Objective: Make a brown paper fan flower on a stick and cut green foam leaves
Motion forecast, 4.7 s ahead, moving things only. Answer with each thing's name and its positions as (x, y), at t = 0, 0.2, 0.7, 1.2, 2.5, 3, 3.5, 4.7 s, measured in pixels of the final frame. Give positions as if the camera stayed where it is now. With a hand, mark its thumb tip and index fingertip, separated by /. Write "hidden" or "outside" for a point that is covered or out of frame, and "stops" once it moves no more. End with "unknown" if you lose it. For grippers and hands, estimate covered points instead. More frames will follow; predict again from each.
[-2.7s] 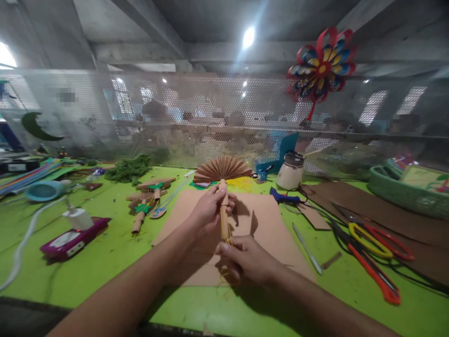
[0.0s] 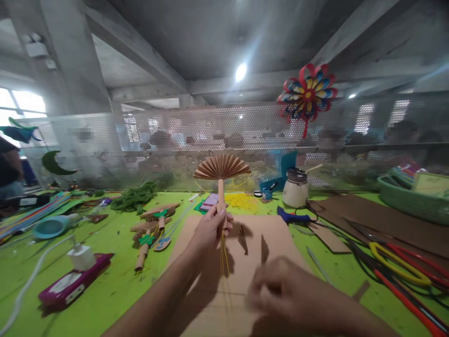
brown paper fan on a stick with yellow string: (221, 185) (227, 187) (232, 191) (225, 199) (217, 217) (221, 209) (224, 203) (216, 210)
left hand: (229, 211)/(227, 208) (236, 215)/(234, 211) (240, 218)/(238, 221) (232, 215)/(232, 213) (222, 211)/(223, 212) (223, 211)/(229, 210) (224, 202)/(229, 201) (224, 214)/(221, 215)

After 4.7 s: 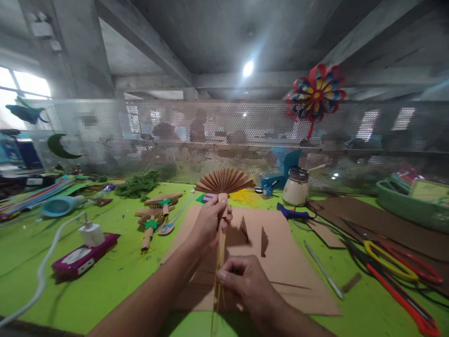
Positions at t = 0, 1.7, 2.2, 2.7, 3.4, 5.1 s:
brown paper fan on a stick with yellow string: (223, 198) hidden hidden (210, 217) (211, 215) hidden
right hand: (213, 275)/(223, 286) (239, 284)/(236, 297) (238, 291)/(235, 298) (238, 290)/(238, 302) (273, 227)/(277, 239) (271, 238)/(275, 251)

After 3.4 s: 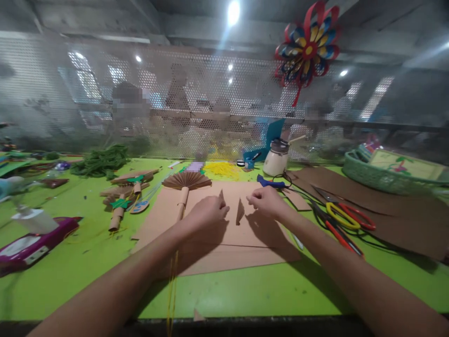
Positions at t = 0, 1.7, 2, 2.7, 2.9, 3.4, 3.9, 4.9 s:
brown paper fan on a stick with yellow string: (184, 192) hidden hidden (182, 185) (186, 178) (186, 177) (197, 179) (203, 180)
blue hot glue gun: (269, 183) (269, 183) (269, 183) (263, 182) (262, 182) (272, 168) (276, 159) (247, 192)
right hand: (249, 198)/(252, 209) (247, 209)/(249, 220) (253, 200)/(256, 211) (265, 185)/(266, 180) (266, 186)/(267, 181) (277, 175)/(275, 168) (274, 167)/(275, 165) (245, 203)/(239, 204)

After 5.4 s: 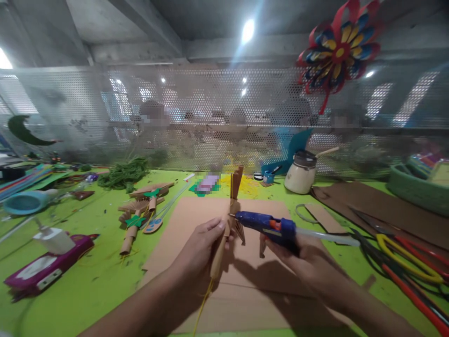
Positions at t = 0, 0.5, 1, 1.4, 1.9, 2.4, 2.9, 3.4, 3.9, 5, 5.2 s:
brown paper fan on a stick with yellow string: (232, 205) (231, 205) (232, 207) (232, 207) (233, 208) (235, 209) (235, 209) (236, 210) (237, 211) (222, 197) (219, 196)
blue hot glue gun: (270, 227) (267, 228) (266, 228) (267, 229) (267, 230) (266, 230) (267, 228) (268, 227) (267, 229) (284, 200) (275, 206)
left hand: (231, 223)/(235, 232) (229, 225)/(233, 229) (232, 226)/(233, 232) (232, 228)/(233, 233) (233, 227)/(234, 234) (235, 231)/(237, 237) (233, 234)/(238, 237) (232, 235)/(238, 235) (232, 236)/(237, 238) (219, 221)/(224, 216) (217, 218)/(222, 213)
right hand: (271, 241)/(267, 247) (269, 243)/(265, 245) (268, 245)/(262, 243) (271, 246)/(263, 244) (271, 246)/(261, 244) (269, 245)/(263, 242) (270, 243)/(264, 244) (271, 243)/(266, 242) (268, 244)/(265, 243) (293, 207)/(288, 200) (283, 211)/(279, 205)

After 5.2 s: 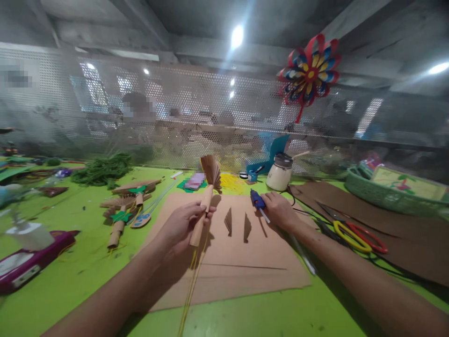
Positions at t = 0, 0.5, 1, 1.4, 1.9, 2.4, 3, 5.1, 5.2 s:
brown paper fan on a stick with yellow string: (209, 190) (209, 190) (208, 193) (210, 195) (223, 202) (232, 206) (233, 210) (236, 212) (236, 212)
blue hot glue gun: (257, 200) (259, 207) (273, 214) stops
small pleated brown paper piece: (229, 221) (229, 221) (227, 232) (224, 223) (242, 206) (241, 212) (239, 213) (244, 209) (244, 210)
left hand: (207, 209)/(212, 205) (206, 208)/(210, 202) (209, 209)/(210, 207) (210, 212)/(212, 210) (226, 222)/(228, 216) (237, 230)/(242, 224) (231, 235)/(238, 227) (232, 232)/(233, 244) (231, 233)/(232, 243)
right hand: (264, 205)/(261, 200) (269, 211)/(264, 205) (228, 227)/(235, 228) (222, 220)/(223, 220) (243, 213)/(239, 209) (239, 217)/(236, 217) (238, 219)/(234, 220) stops

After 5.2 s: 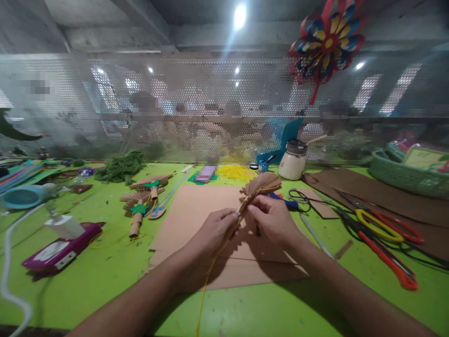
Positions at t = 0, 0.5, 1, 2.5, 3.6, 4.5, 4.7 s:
left hand: (243, 222)/(244, 232) (246, 222)/(244, 229) (244, 221)/(244, 227) (249, 220)/(249, 223) (250, 219)/(247, 228) unknown
right hand: (248, 207)/(243, 209) (248, 207)/(246, 212) (249, 208)/(246, 212) (254, 201)/(257, 216) (251, 199)/(251, 209) stops

